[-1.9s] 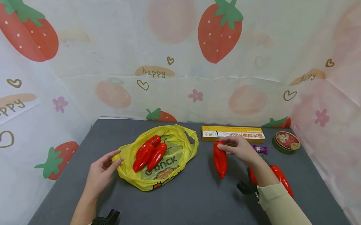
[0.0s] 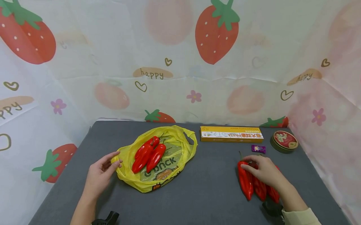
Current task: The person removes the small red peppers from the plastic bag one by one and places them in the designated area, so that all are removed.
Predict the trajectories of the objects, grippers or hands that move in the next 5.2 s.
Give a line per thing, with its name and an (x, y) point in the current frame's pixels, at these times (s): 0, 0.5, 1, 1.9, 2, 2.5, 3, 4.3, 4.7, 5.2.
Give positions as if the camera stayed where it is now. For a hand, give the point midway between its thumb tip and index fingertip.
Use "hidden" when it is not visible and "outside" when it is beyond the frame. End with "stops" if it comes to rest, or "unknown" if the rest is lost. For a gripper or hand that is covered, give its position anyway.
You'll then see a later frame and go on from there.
right hand: (235, 160) (232, 163) (232, 164) (212, 151) (207, 149) (187, 142) (176, 136) (159, 146) (158, 150) (159, 143)

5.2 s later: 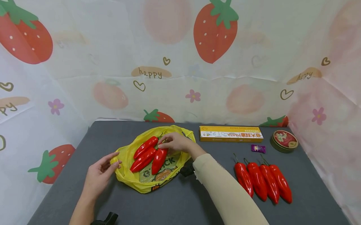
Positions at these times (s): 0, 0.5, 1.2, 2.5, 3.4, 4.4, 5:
red pepper: (160, 158) (168, 156) (183, 160) (220, 170) (235, 182) (233, 178) (233, 178)
right hand: (158, 144) (162, 139) (175, 145) (210, 152) (222, 161) (218, 154) (198, 149)

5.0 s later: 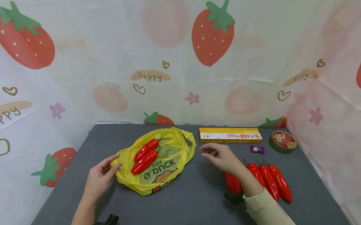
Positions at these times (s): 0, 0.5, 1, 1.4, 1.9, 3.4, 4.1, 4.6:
red pepper: (144, 162) (144, 162) (144, 162) (144, 162) (144, 162) (152, 152) (180, 160) (208, 168)
right hand: (197, 150) (182, 147) (169, 140) (159, 138) (155, 143) (162, 142) (179, 141) (198, 147)

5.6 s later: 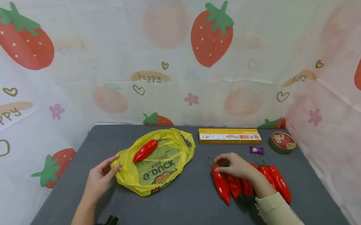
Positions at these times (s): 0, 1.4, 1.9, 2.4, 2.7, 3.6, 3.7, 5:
red pepper: (221, 184) (224, 185) (217, 175) stops
right hand: (210, 163) (211, 164) (202, 154) (184, 147) (175, 144) (156, 141) (153, 141) (151, 144)

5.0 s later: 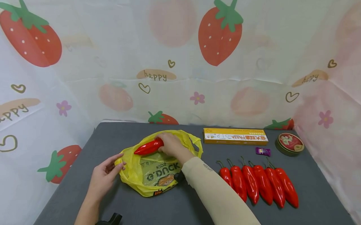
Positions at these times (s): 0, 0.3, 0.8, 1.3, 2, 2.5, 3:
red pepper: (149, 148) (150, 144) (159, 139) (189, 143) (211, 175) (215, 185) (216, 185)
right hand: (156, 142) (156, 138) (168, 131) (192, 128) (206, 155) (208, 163) (209, 164)

